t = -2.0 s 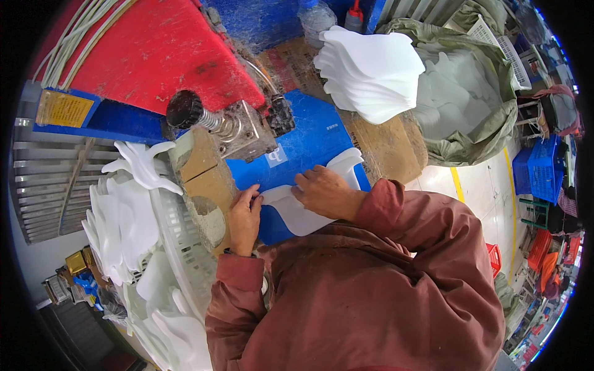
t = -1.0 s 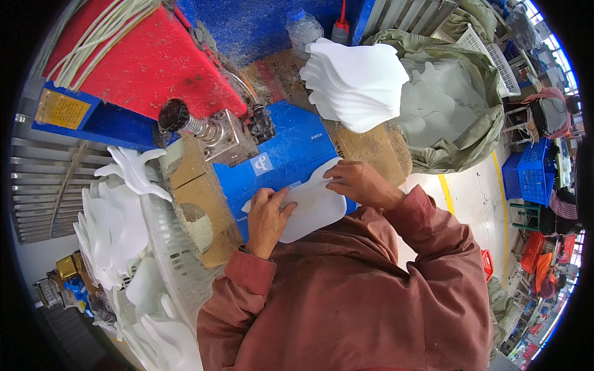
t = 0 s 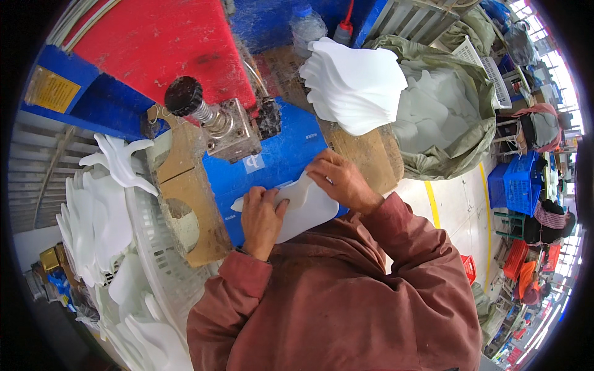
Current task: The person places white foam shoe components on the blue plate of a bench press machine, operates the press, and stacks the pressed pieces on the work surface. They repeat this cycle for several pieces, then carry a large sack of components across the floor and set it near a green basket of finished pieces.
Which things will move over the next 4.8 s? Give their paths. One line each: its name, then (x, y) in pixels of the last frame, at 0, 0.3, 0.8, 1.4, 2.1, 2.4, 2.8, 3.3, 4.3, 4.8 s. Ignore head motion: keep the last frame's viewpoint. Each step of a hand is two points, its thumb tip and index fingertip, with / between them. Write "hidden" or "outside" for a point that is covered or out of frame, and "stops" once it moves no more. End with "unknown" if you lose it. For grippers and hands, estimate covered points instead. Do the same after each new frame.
wide white foam panel: (305, 212) (306, 211) (307, 209) (315, 205) (319, 203) (320, 202) (322, 202) (314, 202) (299, 225) (284, 245)
narrow white foam strip: (293, 194) (294, 193) (294, 192) (273, 197) (275, 197) (274, 198) (277, 197) (309, 176) (298, 209) (276, 233)
left hand: (284, 203)/(275, 193) (285, 202)/(275, 193) (283, 204)/(275, 192) (309, 199)/(310, 180) (310, 198)/(309, 179) (311, 198)/(310, 179) (311, 197)/(311, 179) (306, 193)/(308, 179) (297, 217)/(297, 190) (268, 254)/(260, 228)
right hand: (312, 177)/(308, 171) (316, 169)/(313, 164) (313, 171)/(313, 164) (315, 169)/(323, 155) (330, 163)/(332, 156) (336, 165)/(337, 158) (336, 160)/(335, 154) (326, 158)/(331, 155) (322, 216)/(302, 207) (320, 224)/(300, 209)

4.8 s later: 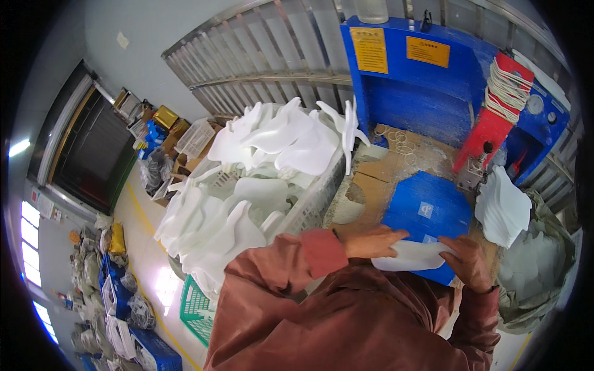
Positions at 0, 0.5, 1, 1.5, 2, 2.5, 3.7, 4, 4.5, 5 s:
wide white foam panel: (413, 259) (252, 98) hidden hidden hidden hidden hidden hidden hidden hidden
narrow white foam strip: (416, 248) (257, 90) hidden hidden hidden hidden hidden hidden hidden hidden
wide white foam panel: (511, 204) (511, 204) (500, 200) (502, 203) (551, 243) (423, 238) (408, 213) (425, 215) (417, 208) (430, 223)
left hand: (397, 258)/(404, 242) (223, 136)/(215, 125) (226, 134)/(222, 127) (309, 156)/(313, 142) (413, 240)/(417, 225) (403, 233)/(406, 223) (391, 201)/(394, 194) (408, 204)/(413, 195) (401, 189)/(403, 182) (413, 204)/(416, 194)
right hand: (444, 258)/(444, 240) (442, 254)/(439, 241) (489, 219)/(499, 208) (496, 210)/(498, 204) (547, 274)/(546, 271) (449, 264)/(447, 254) (452, 216)/(454, 204) (469, 216)/(469, 206) (461, 209)/(461, 200) (472, 227)/(472, 217)

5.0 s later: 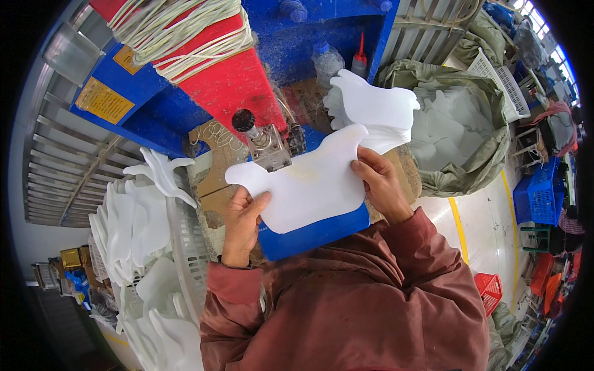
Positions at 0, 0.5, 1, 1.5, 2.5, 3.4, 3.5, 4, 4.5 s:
wide white foam panel: (306, 187) (331, 191) (348, 194) (339, 201) (310, 227) (297, 230) (298, 231) (299, 234) (300, 236)
narrow white foam strip: (165, 179) (165, 179) (165, 179) (165, 179) (147, 198) (295, 228) (294, 226) (295, 220) (294, 219)
left hand: (266, 196)/(263, 179) (294, 196)/(289, 190) (313, 195)/(310, 189) (302, 206)/(302, 197) (156, 215)/(148, 210) (264, 244)/(258, 231) (262, 241)/(259, 231) (262, 230)/(259, 224) (262, 227)/(260, 222)
right hand: (353, 164)/(346, 149) (377, 173)/(370, 158) (394, 178)/(387, 164) (384, 187)/(377, 176) (346, 216)/(342, 203) (322, 253)/(300, 237) (321, 247)/(300, 231) (313, 237)/(298, 222) (310, 231)/(301, 223)

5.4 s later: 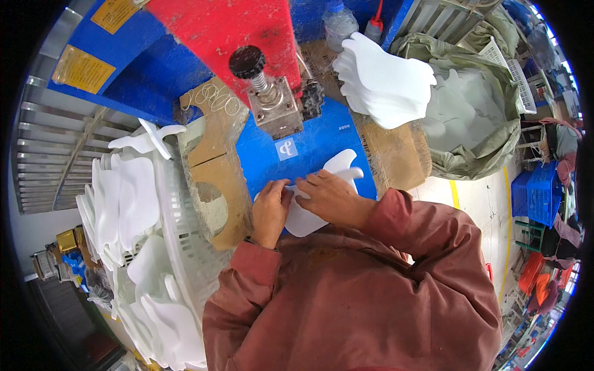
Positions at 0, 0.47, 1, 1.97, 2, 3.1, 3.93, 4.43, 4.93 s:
wide white foam panel: (307, 213) (321, 204) (324, 203) (337, 198) (337, 198) (341, 195) (336, 194) (309, 200) (143, 212)
narrow white foam strip: (306, 185) (314, 189) (313, 188) (302, 187) (302, 186) (306, 186) (325, 173) (300, 187) (124, 191)
left hand: (288, 192)/(288, 182) (294, 197)/(292, 187) (298, 199)/(292, 187) (329, 195)/(327, 177) (329, 195)/(327, 177) (332, 186)/(331, 176) (326, 167)/(317, 157) (298, 204)/(293, 184) (133, 249)/(121, 231)
right hand: (312, 204)/(302, 195) (345, 172)/(341, 164) (338, 167)/(335, 159) (350, 162)/(350, 155) (350, 162)/(351, 156) (357, 157)/(357, 154) (349, 165)/(341, 149) (331, 178)/(319, 158) (312, 189)/(299, 161)

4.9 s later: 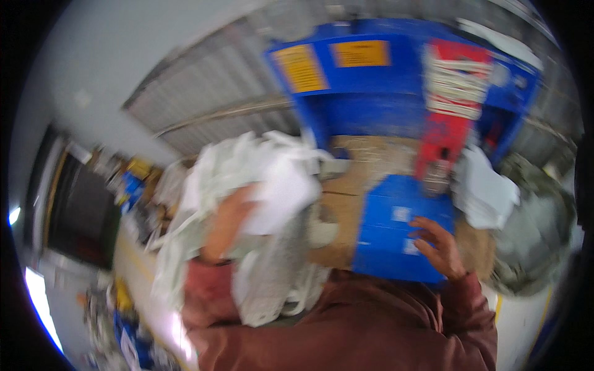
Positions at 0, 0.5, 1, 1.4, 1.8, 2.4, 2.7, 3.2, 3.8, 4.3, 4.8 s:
wide white foam panel: (489, 185) (490, 184) (490, 184) (529, 194) (413, 247) (366, 234) (368, 229) (398, 219) (400, 208) (419, 222) (435, 234)
left hand: (248, 213)/(249, 194) (195, 173)/(187, 166) (249, 152)/(244, 145) (377, 221)/(382, 215) (384, 254)/(386, 236) (336, 234)/(335, 217) (340, 228)/(339, 209) (371, 218)/(373, 202) (372, 202)/(375, 188) (390, 216)/(393, 201) (406, 225)/(408, 211)
right hand: (415, 243)/(415, 221) (470, 204)/(482, 187) (469, 190)/(470, 184) (528, 224)/(533, 213) (445, 266)/(442, 255) (407, 235)/(410, 214) (410, 231)/(412, 209) (439, 222)/(442, 202) (443, 206)/(446, 192) (458, 225)/(459, 208) (470, 238)/(472, 221)

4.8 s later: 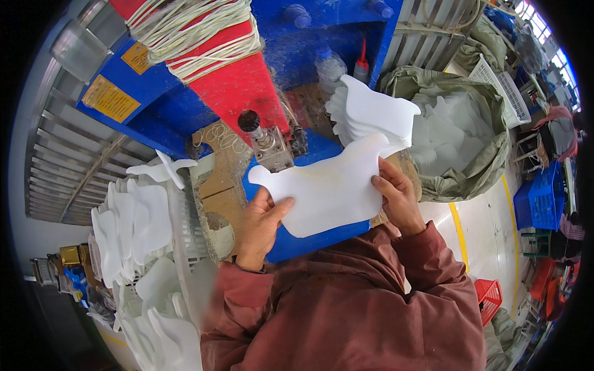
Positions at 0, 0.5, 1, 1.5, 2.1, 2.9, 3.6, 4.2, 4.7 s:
wide white foam panel: (328, 193) (351, 194) (326, 215) (320, 222) (308, 222) (309, 228) (307, 233) stops
narrow white foam strip: (171, 169) (171, 169) (171, 169) (171, 164) (248, 223) (301, 219) (296, 213) stops
left hand: (290, 200)/(286, 183) (315, 201)/(313, 186) (251, 207)/(247, 196) (192, 183)/(182, 174) (220, 277)/(220, 271) (270, 232)/(270, 220) (268, 222)/(265, 215) (271, 218)/(267, 216) (264, 216)/(261, 211)
right hand: (374, 179)/(369, 158) (397, 185)/(392, 164) (368, 205)/(361, 189) (366, 208)/(363, 196) (313, 254)/(290, 238) (321, 242)/(306, 221) (310, 231)/(301, 215) (311, 226)/(302, 213) (303, 222)/(300, 213)

